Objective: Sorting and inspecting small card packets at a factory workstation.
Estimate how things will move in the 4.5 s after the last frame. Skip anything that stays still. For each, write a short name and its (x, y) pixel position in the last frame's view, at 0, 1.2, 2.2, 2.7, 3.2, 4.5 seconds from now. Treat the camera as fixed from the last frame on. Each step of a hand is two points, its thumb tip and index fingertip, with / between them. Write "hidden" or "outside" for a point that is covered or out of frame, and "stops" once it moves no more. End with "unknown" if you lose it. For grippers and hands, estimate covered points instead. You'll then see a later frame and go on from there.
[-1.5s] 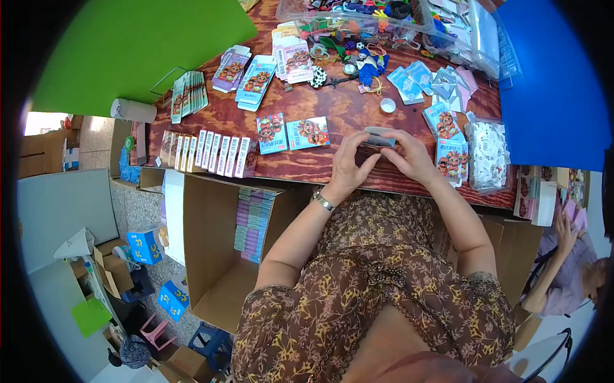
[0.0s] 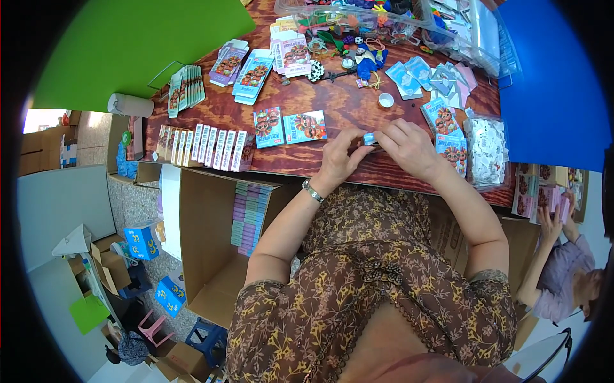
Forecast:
blue cartoon card box: (371, 139) (381, 143) (285, 130) stops
blue cartoon card box: (450, 154) (450, 154) (440, 157) (383, 144) (379, 134) (369, 121)
light blue card packet: (403, 79) (403, 79) (403, 79) (403, 79) (401, 80) (381, 97)
left hand: (370, 148)/(363, 132) (373, 152)/(372, 143) (365, 143)/(372, 128) (392, 160)/(372, 117) (377, 156)/(367, 118) (382, 139)/(346, 106)
right hand: (385, 147)/(383, 138) (396, 154)/(388, 142) (439, 151)/(444, 134) (391, 118)/(393, 112) (405, 80)/(398, 59) (403, 101)/(399, 102)

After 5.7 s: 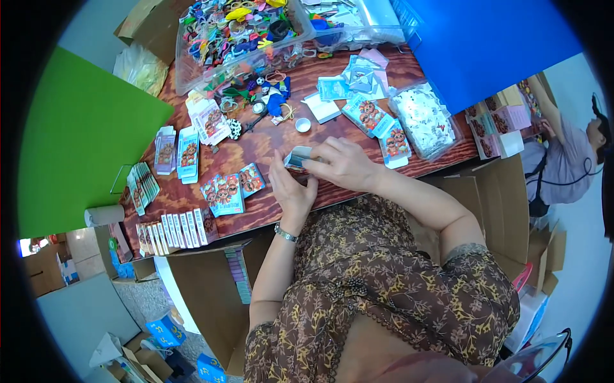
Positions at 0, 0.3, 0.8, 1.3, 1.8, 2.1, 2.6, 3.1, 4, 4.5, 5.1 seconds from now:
blue cartoon card box: (297, 161) (305, 163) (308, 162) (307, 164) (308, 165) (308, 163) (317, 153) (297, 171) (302, 161) (290, 156) (287, 159)
small clear sachet: hidden hidden hidden hidden hidden (432, 111) (369, 123) (286, 168) hidden hidden hidden
left hand: (309, 174)/(276, 150) (311, 177)/(280, 152) (310, 177)/(285, 149) (312, 175)/(286, 149) (311, 176)/(287, 150) (312, 177)/(286, 151) (319, 172)/(293, 147) (307, 179)/(278, 155) (308, 179)/(277, 157) (302, 168)/(267, 151) (305, 166)/(260, 153)
right hand: (318, 169)/(310, 165) (401, 101)/(402, 91) (421, 109)/(424, 105) (446, 106)/(447, 103) (440, 122)/(442, 116) (434, 116)/(430, 105) (374, 124)/(363, 103) (300, 169)/(281, 160) (288, 111)/(282, 108) (281, 143)/(267, 137) (296, 154)/(277, 149)

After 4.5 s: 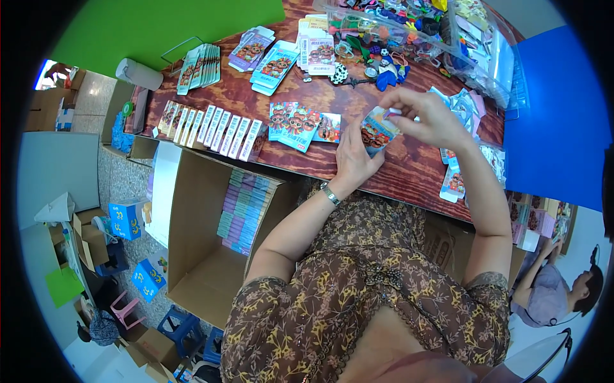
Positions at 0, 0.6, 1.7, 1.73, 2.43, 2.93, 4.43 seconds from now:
blue cartoon card box: (377, 132) (375, 133) (387, 144) (387, 144) (387, 148) (387, 152) (347, 131)
left hand: (378, 149)/(361, 115) (382, 150)/(357, 112) (386, 162)/(377, 127) (385, 161)/(375, 125) (381, 165)/(378, 138) (373, 156)/(377, 146) (345, 134)/(352, 112)
right hand: (393, 118)/(383, 104) (394, 136)/(387, 121) (389, 161)/(397, 143) (389, 161)/(396, 143) (396, 154)/(394, 143) (401, 144)/(395, 142) (437, 138)/(447, 115)

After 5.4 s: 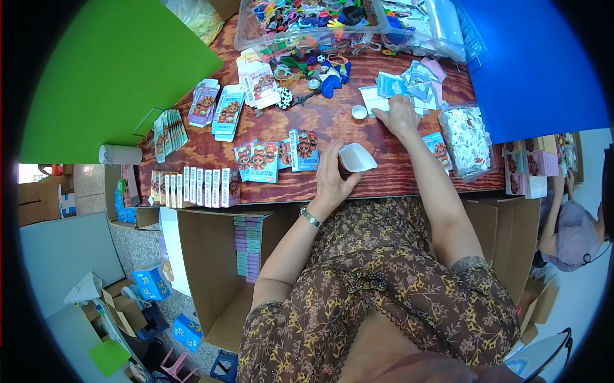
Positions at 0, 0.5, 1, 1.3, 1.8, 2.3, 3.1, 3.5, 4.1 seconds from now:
white card packet: (375, 100) (384, 118) (367, 148) hidden hidden hidden hidden hidden hidden
small clear sachet: hidden hidden hidden hidden hidden (460, 127) (360, 145) hidden hidden
right hand: (374, 113)/(395, 102) (407, 111)/(407, 98) (374, 143)/(370, 133) (363, 165)/(358, 151) (467, 120)/(473, 119) (460, 128)/(464, 123) (366, 151)/(367, 141) (349, 101)/(345, 93) (341, 84)/(325, 73)

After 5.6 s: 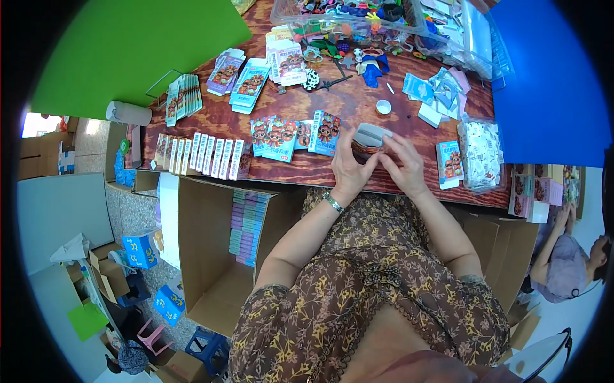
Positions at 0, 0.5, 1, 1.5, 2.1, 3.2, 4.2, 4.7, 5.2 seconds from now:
blue cartoon card box: (369, 142) (378, 152) (376, 152) (370, 152) (372, 155) (339, 135) stops
blue cartoon card box: (449, 163) (449, 163) (449, 163) (449, 163) (449, 163) (391, 146) (360, 70) (385, 138) (387, 147)
left hand: (378, 155)/(352, 129) (367, 163)/(369, 153) (368, 160)/(368, 148) (369, 161)/(362, 144) (369, 162)/(370, 152) (396, 176)/(370, 128) (377, 147)/(373, 129) (379, 157)/(369, 117) (392, 164)/(381, 129)
right hand: (382, 156)/(385, 140) (391, 158)/(387, 150) (388, 146)/(383, 141) (386, 164)/(377, 152) (385, 166)/(380, 149) (409, 136)/(403, 130) (369, 87)/(361, 58) (400, 106)/(392, 76) (415, 82)/(411, 72)

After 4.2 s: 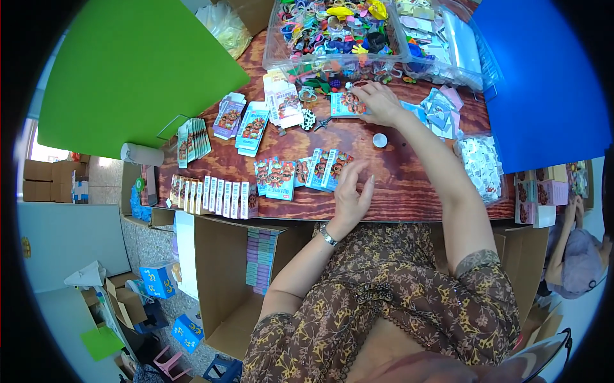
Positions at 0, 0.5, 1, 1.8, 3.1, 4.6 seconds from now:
blue cartoon card box: (350, 103) (380, 168) (386, 178) (385, 173) (384, 181) (379, 189)
light blue card packet: (414, 112) (410, 111) (406, 111) (396, 162) (380, 180) hidden
left hand: (372, 178)/(365, 161) (375, 187)/(361, 150) (389, 192)/(373, 160) (383, 184)/(367, 152) (384, 191)/(365, 161) (380, 200)/(364, 171)
right hand: (361, 119)/(350, 90) (391, 133)/(380, 104) (405, 106)/(400, 96) (419, 162)/(420, 157) (442, 123)/(440, 110) (474, 154)/(477, 148)

